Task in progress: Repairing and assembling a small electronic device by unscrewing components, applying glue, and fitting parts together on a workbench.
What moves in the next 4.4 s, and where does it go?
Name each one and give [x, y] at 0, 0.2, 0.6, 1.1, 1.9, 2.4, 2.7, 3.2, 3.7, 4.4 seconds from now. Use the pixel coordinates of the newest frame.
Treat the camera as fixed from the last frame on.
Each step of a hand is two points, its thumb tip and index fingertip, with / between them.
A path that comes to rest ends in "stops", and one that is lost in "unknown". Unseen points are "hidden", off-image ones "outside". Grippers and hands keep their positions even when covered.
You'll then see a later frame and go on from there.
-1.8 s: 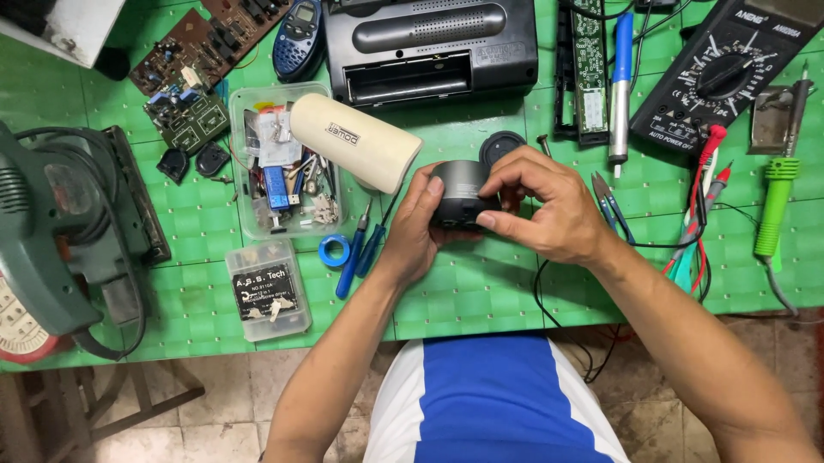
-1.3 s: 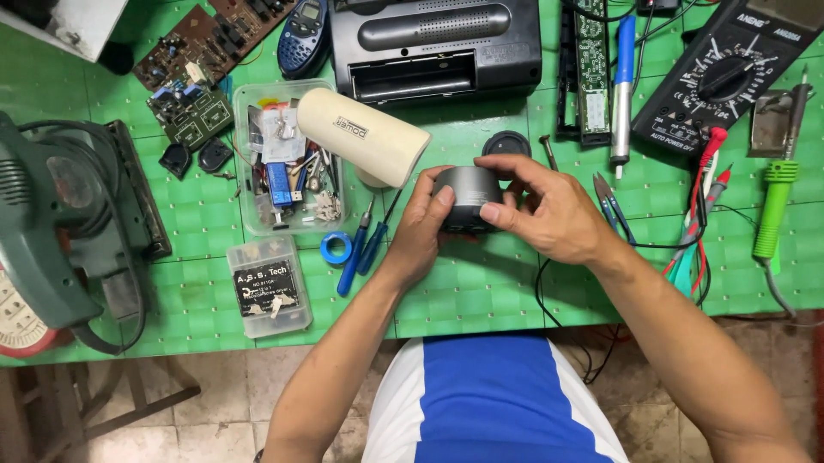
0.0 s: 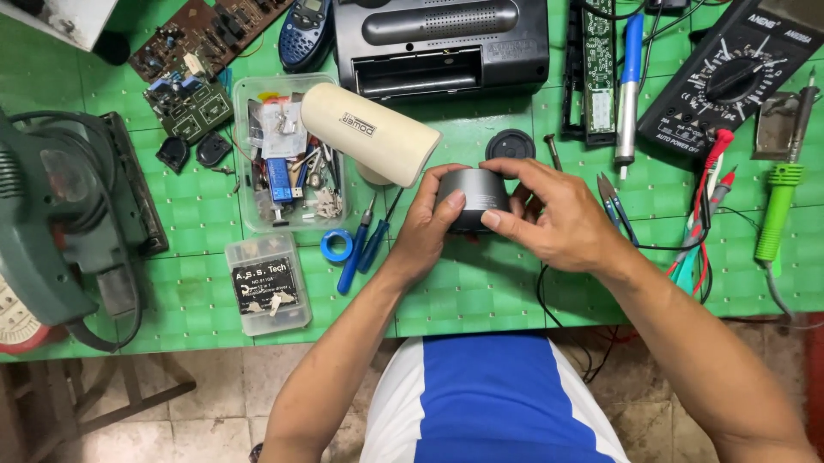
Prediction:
left hand: [467, 200]/[470, 171] [461, 194]/[466, 168] [453, 190]/[466, 171] [455, 191]/[463, 171] [461, 194]/[471, 175] [464, 194]/[473, 177] [468, 193]/[475, 178] [469, 192]/[474, 178] [462, 187]/[472, 178] [440, 171]/[464, 178]
right hand: [491, 218]/[492, 166] [492, 218]/[496, 169] [501, 213]/[494, 170] [494, 220]/[488, 167] [506, 217]/[496, 180] [503, 221]/[496, 178] [500, 222]/[502, 187] [500, 219]/[499, 187] [490, 210]/[482, 169] [467, 255]/[486, 174]

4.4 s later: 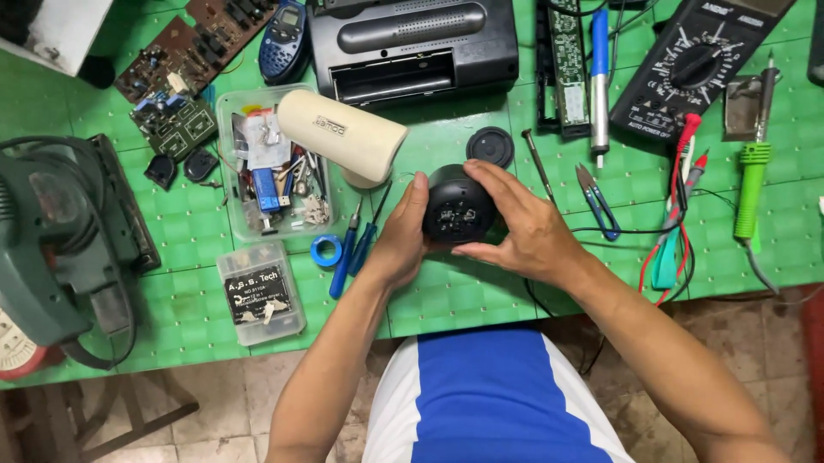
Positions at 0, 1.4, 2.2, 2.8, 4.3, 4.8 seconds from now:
round black cover disc: [491, 147] [491, 147] [516, 159] [471, 214] [465, 212] [464, 210]
left hand: [420, 170]/[446, 176] [464, 267]/[438, 184] [482, 268]/[431, 180] [436, 224]/[430, 196] [449, 219]/[438, 195] [451, 220]/[436, 189]
right hand: [451, 249]/[463, 169] [505, 164]/[515, 127] [547, 158]/[542, 149] [497, 204]/[499, 196] [490, 207]/[490, 194] [487, 202]/[483, 192]

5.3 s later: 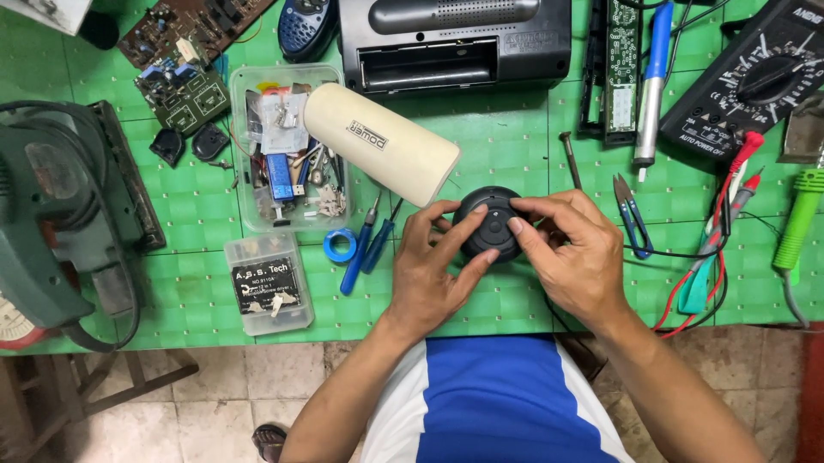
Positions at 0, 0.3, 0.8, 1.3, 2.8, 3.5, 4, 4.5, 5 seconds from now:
round black cover disc: [493, 225] [493, 225] [494, 226] [496, 225] [497, 227] [491, 234] [491, 238] [496, 243] [553, 181]
left hand: [492, 249]/[480, 210] [495, 251]/[473, 207] [497, 252]/[472, 219] [468, 223]/[446, 190] [496, 257]/[487, 230] [495, 262]/[483, 236] [486, 268]/[479, 248] [428, 263]/[419, 252] [248, 164]/[242, 165]
right hand: [519, 217]/[517, 199] [518, 219]/[519, 197] [519, 219]/[511, 202] [531, 211]/[528, 180] [519, 230]/[521, 207] [521, 222]/[525, 208] [521, 227]/[523, 215] [526, 229]/[528, 217] [581, 173]/[587, 160]

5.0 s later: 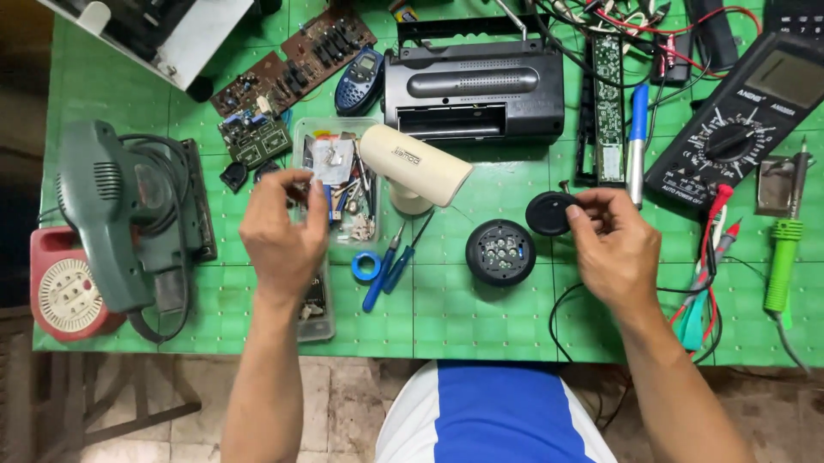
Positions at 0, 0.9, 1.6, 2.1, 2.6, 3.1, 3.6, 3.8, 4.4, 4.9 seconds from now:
round black cover disc: [551, 213] [532, 226] stops
yellow T-7000 glue tube: hidden hidden [396, 24] [315, 11] [285, 210] [524, 322] [582, 277] [576, 294] [574, 307] [570, 298]
small white glue cap: hidden hidden hidden [354, 16] [343, 187] [449, 246] [532, 291] [530, 308] [527, 316] [522, 309]
left hand: [312, 180]/[307, 181] [386, 35]/[426, 7] [390, 27]/[380, 19] [303, 14]/[294, 17] [235, 225]/[247, 226] [519, 332]/[521, 319] [541, 307]/[526, 282] [536, 315]/[526, 299] [530, 326]/[513, 319] [524, 318]/[506, 323]
right hand: [576, 210]/[580, 199] [542, 227]/[550, 208] [541, 228]/[550, 211] [541, 225]/[549, 207] [569, 225]/[569, 215] [519, 336]/[514, 293] [598, 268]/[563, 280] [596, 283]/[563, 297] [584, 303]/[558, 301] [577, 295]/[556, 289]

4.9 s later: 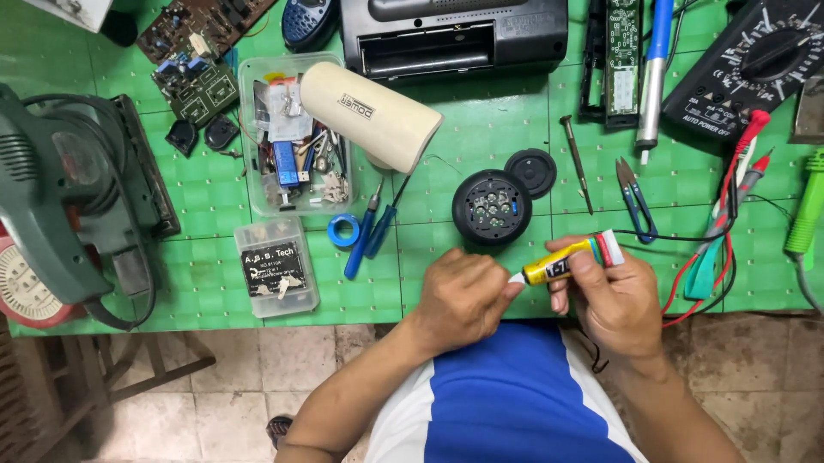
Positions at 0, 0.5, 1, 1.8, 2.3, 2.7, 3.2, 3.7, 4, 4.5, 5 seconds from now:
yellow T-7000 glue tube: [572, 260] [561, 264] [599, 240] [620, 200] [585, 201] [558, 206] [550, 200] [547, 200] [545, 201] stops
small white glue cap: [516, 278] [495, 279] [435, 240] [407, 203] stops
left hand: [519, 289]/[499, 291] [511, 304]/[490, 285] [444, 237]/[436, 241] [483, 248]/[431, 190] [516, 249]/[464, 180] stops
right hand: [580, 254]/[557, 247] [572, 258]/[546, 252] [606, 237]/[582, 227] [628, 195]/[604, 188] [588, 195]/[573, 187] [556, 199]/[548, 191] [551, 191]/[542, 185] [549, 190]/[539, 185] [543, 192]/[535, 186] stops

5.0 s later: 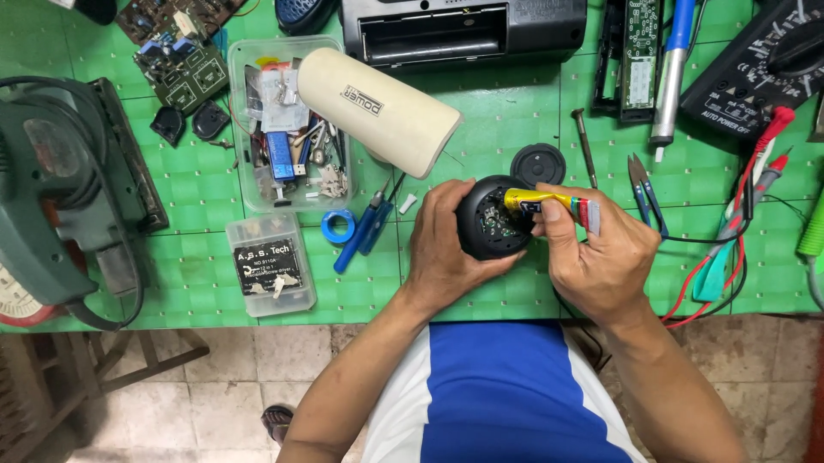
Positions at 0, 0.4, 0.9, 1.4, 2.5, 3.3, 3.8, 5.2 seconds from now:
yellow T-7000 glue tube: [550, 205] [549, 207] [552, 206] [543, 209] [536, 223] [533, 231] [540, 240] [556, 231]
right hand: [549, 197]/[541, 194] [549, 197]/[539, 197] [554, 198]/[545, 196] [543, 202]/[535, 202] [537, 215]/[526, 215] [533, 222]/[524, 220] [539, 231]/[529, 230] [558, 221]/[546, 221]

